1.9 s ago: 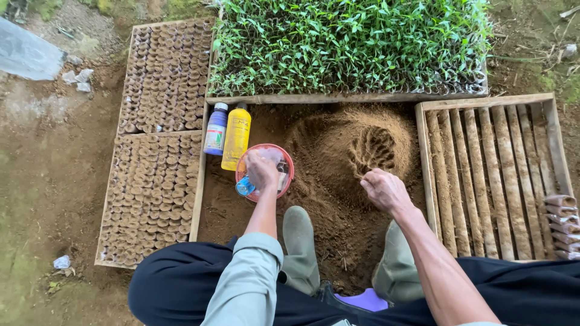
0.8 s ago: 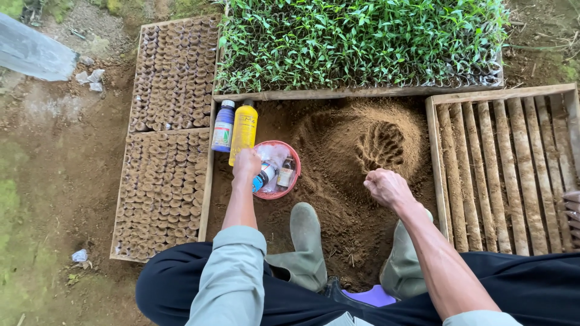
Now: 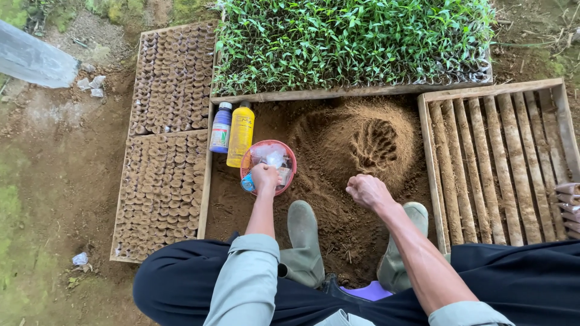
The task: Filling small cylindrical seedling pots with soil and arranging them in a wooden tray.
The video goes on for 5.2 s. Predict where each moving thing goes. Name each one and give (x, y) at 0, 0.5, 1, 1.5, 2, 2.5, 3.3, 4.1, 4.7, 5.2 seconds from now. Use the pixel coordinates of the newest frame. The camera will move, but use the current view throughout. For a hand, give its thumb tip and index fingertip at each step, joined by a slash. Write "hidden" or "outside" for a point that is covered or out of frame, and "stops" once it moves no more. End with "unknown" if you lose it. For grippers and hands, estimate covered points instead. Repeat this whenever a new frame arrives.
dark bottle with blue cap: (250, 181) (250, 181) (258, 176) (260, 175) (263, 159) (267, 159) (259, 170) stops
small translucent plastic seedling pot: hidden hidden hidden hidden hidden hidden hidden (335, 167) (339, 173) (347, 187)
left hand: (271, 170)/(275, 169) (279, 168)/(280, 168) (260, 183)/(251, 175) (260, 186)/(249, 179) (266, 157)/(262, 149) (280, 173)/(280, 160) (282, 175)/(280, 176) (336, 174)/(330, 180) (340, 181)/(338, 187) (344, 176)/(348, 175)
right hand: (349, 189)/(351, 191) (352, 196)/(354, 196) (353, 195)/(355, 197) (354, 196)/(355, 197) (354, 196)/(355, 197) (355, 195)/(356, 194) (356, 193)/(357, 193) (339, 168)/(340, 171) (345, 178)/(343, 180) (353, 184)/(351, 189)

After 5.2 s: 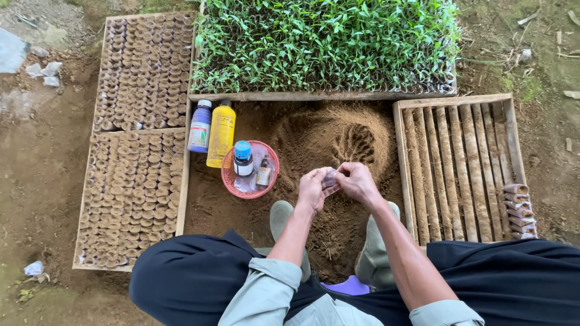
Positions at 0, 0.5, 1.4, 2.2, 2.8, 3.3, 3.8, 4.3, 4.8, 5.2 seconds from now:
small translucent plastic seedling pot: (329, 179) (334, 178) (324, 173) stops
left hand: (326, 169)/(329, 168) (332, 166)/(334, 166) (320, 161)/(323, 163) (316, 159)/(319, 159) (318, 158)/(321, 159) (315, 158)/(321, 158) (313, 156)/(323, 155) (312, 156)/(325, 156) (316, 158)/(328, 157) (317, 160)/(330, 158)
right hand: (336, 176)/(334, 181) (335, 172)/(337, 174) (345, 163)/(348, 159) (341, 163)/(341, 158) (322, 161)/(318, 160) (342, 154)/(343, 152) (346, 165)/(344, 166) (334, 158)/(335, 152) (326, 163)/(320, 159) (321, 163)/(312, 160)

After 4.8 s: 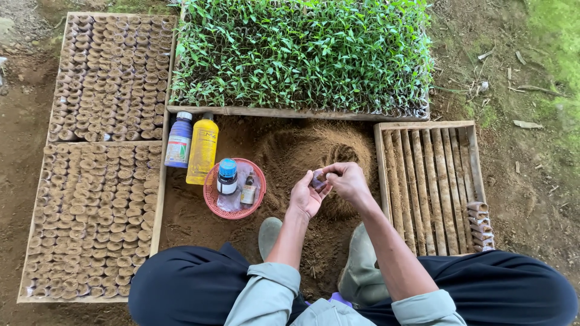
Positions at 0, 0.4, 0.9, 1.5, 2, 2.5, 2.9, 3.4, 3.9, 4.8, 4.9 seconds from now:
small translucent plastic seedling pot: (318, 181) (319, 182) (317, 182) (319, 180) (324, 171) (322, 171) (322, 171) (327, 176) (330, 178) (336, 180) (336, 180)
left hand: (308, 170)/(320, 169) (308, 172)/(322, 170) (309, 172)/(318, 172) (313, 173)/(319, 174) (313, 166)/(323, 163) (308, 160)/(320, 160) (308, 159)/(319, 160) (315, 165)/(326, 164) (321, 167)/(331, 168) stops
right hand: (327, 178)/(321, 173) (325, 178)/(315, 175) (322, 186)/(322, 184) (322, 186)/(323, 185) (339, 172)/(342, 160) (331, 175)/(333, 175) (349, 163)/(349, 161) (349, 172)/(348, 168) (347, 179)/(341, 173) (349, 180)/(339, 174) (347, 183)/(338, 176)

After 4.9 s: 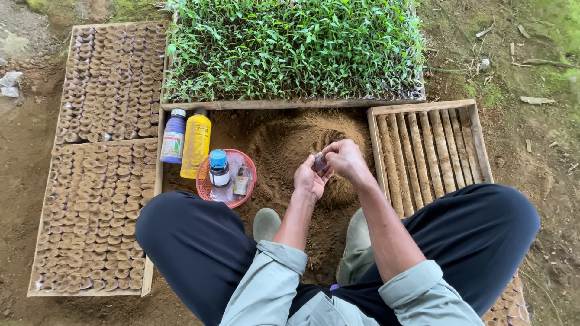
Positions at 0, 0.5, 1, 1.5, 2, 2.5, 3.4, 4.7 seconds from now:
small translucent plastic seedling pot: (320, 163) (316, 162) (313, 158) (308, 157) (311, 159) (310, 161) (309, 160) (306, 164)
left hand: (309, 154)/(320, 156) (307, 156)/(319, 153) (302, 154)/(317, 149) (295, 152)/(309, 148) (297, 154)/(311, 150) (299, 154)/(313, 152) (298, 156)/(311, 155) (293, 158)/(309, 155)
right hand: (327, 161)/(319, 157) (339, 150)/(335, 148) (325, 168)/(324, 158) (325, 156)/(324, 148) (320, 149)/(317, 143) (317, 159)/(308, 157) (309, 163)/(312, 161) (320, 173)/(322, 170)

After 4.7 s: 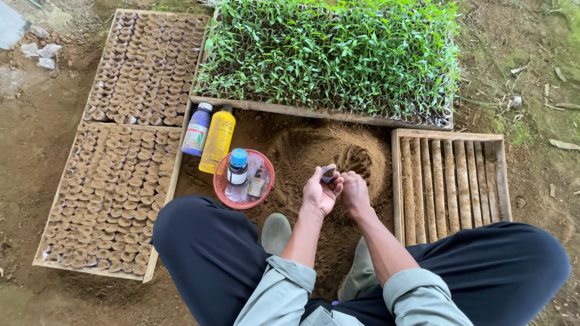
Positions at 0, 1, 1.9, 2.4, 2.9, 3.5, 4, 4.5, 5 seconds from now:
right hand: (340, 184)/(342, 182) (336, 175)/(333, 170) (338, 175)/(330, 174) (340, 172)/(331, 170) (335, 176)/(335, 174) (348, 176)/(350, 170) (340, 185)/(337, 183) (342, 171)/(339, 166) (340, 174)/(331, 172)

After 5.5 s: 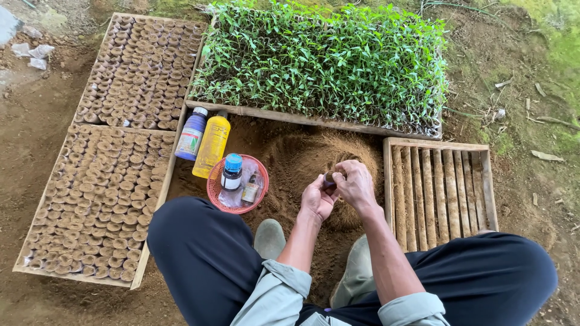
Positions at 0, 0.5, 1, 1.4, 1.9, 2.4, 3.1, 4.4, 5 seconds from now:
left hand: (319, 174)/(326, 175) (321, 170)/(329, 173) (323, 169)/(340, 168) (322, 169)/(337, 172) (308, 174)/(323, 174) stops
right hand: (337, 175)/(337, 171) (333, 175)/(334, 169) (335, 175)/(334, 174) (334, 176)/(333, 167) (340, 187)/(342, 180) (337, 192)/(338, 194) (332, 172)/(329, 169) (338, 166)/(342, 162) (338, 184)/(336, 185)

